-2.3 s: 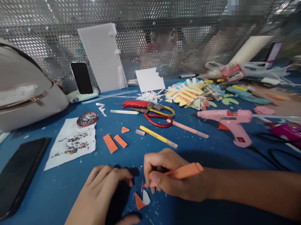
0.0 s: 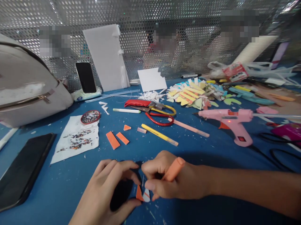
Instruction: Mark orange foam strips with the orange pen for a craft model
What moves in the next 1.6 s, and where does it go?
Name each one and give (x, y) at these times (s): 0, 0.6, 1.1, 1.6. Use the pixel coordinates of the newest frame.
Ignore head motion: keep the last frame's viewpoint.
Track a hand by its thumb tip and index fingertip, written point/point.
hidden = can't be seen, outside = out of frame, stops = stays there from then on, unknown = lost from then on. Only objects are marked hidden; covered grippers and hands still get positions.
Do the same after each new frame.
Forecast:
right hand: (143, 189)/(160, 186) (141, 193)/(159, 188) (141, 196)/(159, 189) (141, 202)/(158, 191)

